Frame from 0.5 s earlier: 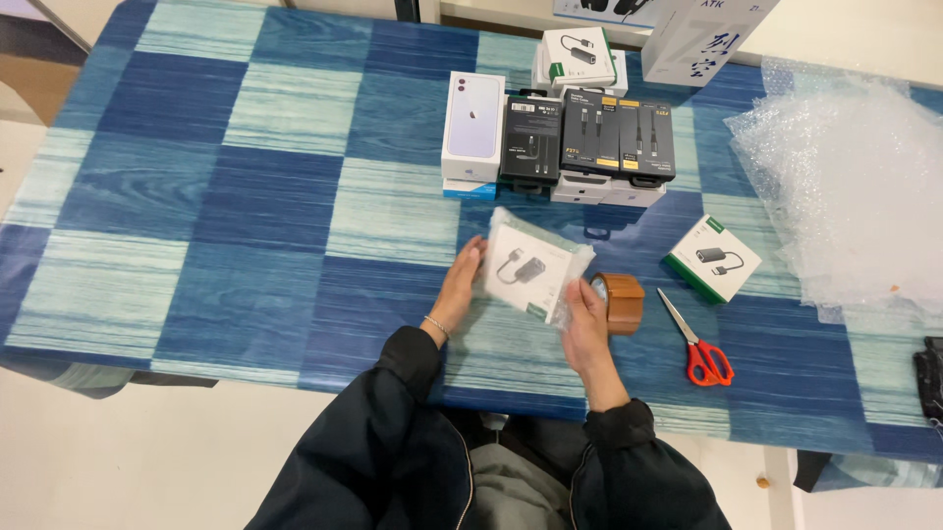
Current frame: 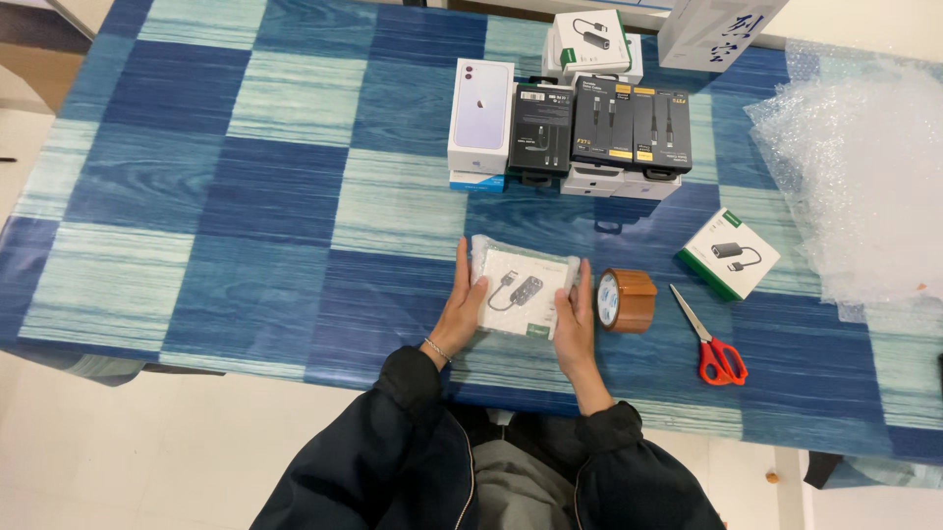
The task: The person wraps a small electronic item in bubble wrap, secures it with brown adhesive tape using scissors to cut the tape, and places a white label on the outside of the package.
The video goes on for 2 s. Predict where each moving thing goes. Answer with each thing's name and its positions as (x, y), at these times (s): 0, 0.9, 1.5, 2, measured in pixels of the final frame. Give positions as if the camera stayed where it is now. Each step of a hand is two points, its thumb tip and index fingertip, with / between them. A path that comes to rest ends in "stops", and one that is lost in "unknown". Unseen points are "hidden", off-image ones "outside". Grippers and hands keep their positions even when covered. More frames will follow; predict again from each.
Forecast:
bubble-wrapped white adapter box: (523, 290) (512, 312) (400, 202) (377, 156)
left hand: (484, 278)/(462, 236) (480, 282)/(480, 258) (387, 201)/(374, 192) (412, 186)/(358, 153)
right hand: (562, 288)/(588, 260) (542, 303)/(560, 273) (550, 320)/(554, 311) (549, 340)/(543, 340)

